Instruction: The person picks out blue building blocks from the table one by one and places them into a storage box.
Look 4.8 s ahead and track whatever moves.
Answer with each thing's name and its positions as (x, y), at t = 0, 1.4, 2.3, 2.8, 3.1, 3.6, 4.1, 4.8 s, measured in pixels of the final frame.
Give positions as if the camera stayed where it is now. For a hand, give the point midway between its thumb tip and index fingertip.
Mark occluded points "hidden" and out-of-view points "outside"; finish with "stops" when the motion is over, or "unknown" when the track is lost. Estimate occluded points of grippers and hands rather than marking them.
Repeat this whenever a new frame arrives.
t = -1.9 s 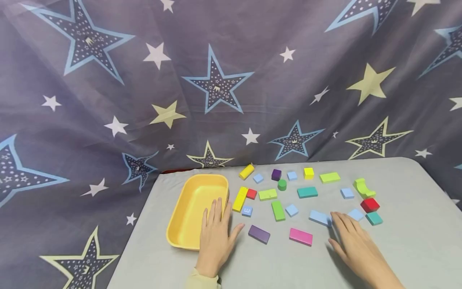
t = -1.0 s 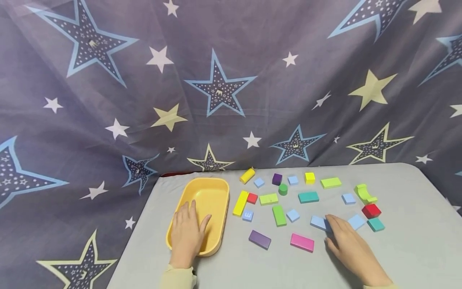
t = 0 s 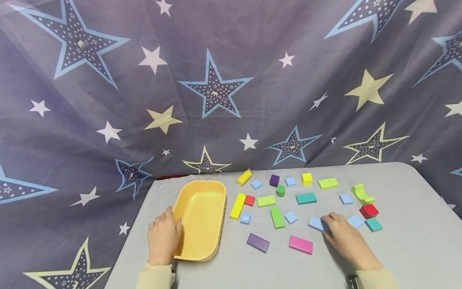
long light blue rectangular block: (319, 224) (315, 223) (299, 211) (285, 209) (280, 207) (268, 208) (254, 211) (236, 215)
right hand: (315, 226) (312, 224) (296, 212) (282, 208) (276, 207) (264, 208) (251, 211) (233, 215)

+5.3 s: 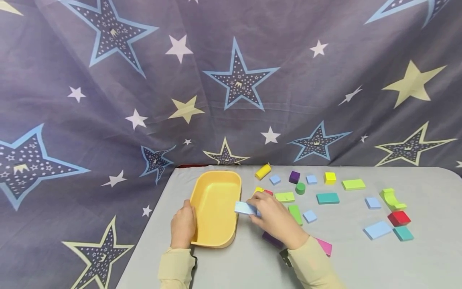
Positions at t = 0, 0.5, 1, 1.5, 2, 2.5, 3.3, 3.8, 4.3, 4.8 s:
long light blue rectangular block: (246, 209) (239, 210) (232, 213) (229, 214) (226, 216) (224, 217) (220, 221) (221, 224) stops
right hand: (242, 209) (235, 210) (229, 214) (225, 214) (222, 215) (220, 216) (217, 222) (218, 223) (218, 223) (215, 214)

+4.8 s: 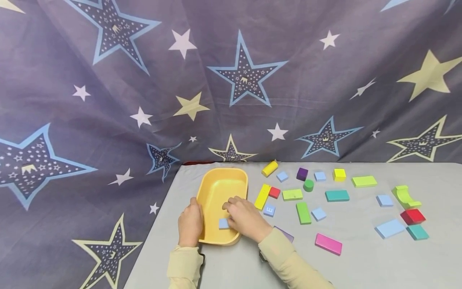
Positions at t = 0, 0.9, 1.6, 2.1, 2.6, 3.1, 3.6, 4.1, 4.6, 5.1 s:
light blue square block with letter E: (269, 210) (269, 210) (269, 210) (269, 210) (269, 208) (269, 209) (269, 208) (264, 205) (258, 203) (253, 202)
right hand: (221, 212) (236, 207) (252, 207) (260, 208) (264, 209) (265, 211) (264, 209) (259, 204) (252, 202) (247, 201)

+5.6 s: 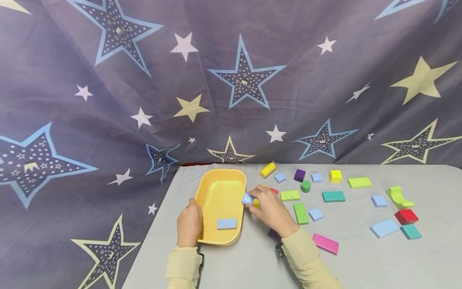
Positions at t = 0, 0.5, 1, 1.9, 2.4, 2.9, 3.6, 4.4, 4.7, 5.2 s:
light blue square block with letter E: (248, 199) (243, 200) (240, 201) (234, 203) (232, 205) (231, 207) (230, 208) (228, 212) stops
right hand: (242, 200) (237, 200) (233, 202) (228, 203) (226, 204) (225, 207) (224, 207) stops

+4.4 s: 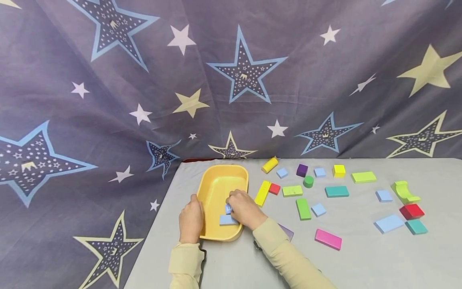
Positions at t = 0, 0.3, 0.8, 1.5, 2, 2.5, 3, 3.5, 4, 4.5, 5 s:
right hand: (224, 207) (225, 208) (223, 206) (221, 206) (226, 199) (232, 194) (240, 188) (247, 184) (254, 183) (259, 179) (269, 174)

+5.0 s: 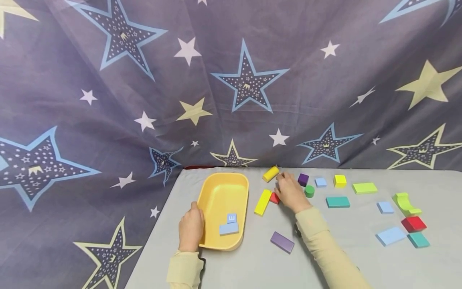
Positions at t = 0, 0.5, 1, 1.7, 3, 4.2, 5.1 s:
small plain light blue square block: (283, 181) (283, 181) (282, 181) (284, 181) (276, 174) (253, 183) (245, 192)
right hand: (270, 183) (276, 183) (276, 181) (276, 185) (268, 173) (247, 181) (238, 189)

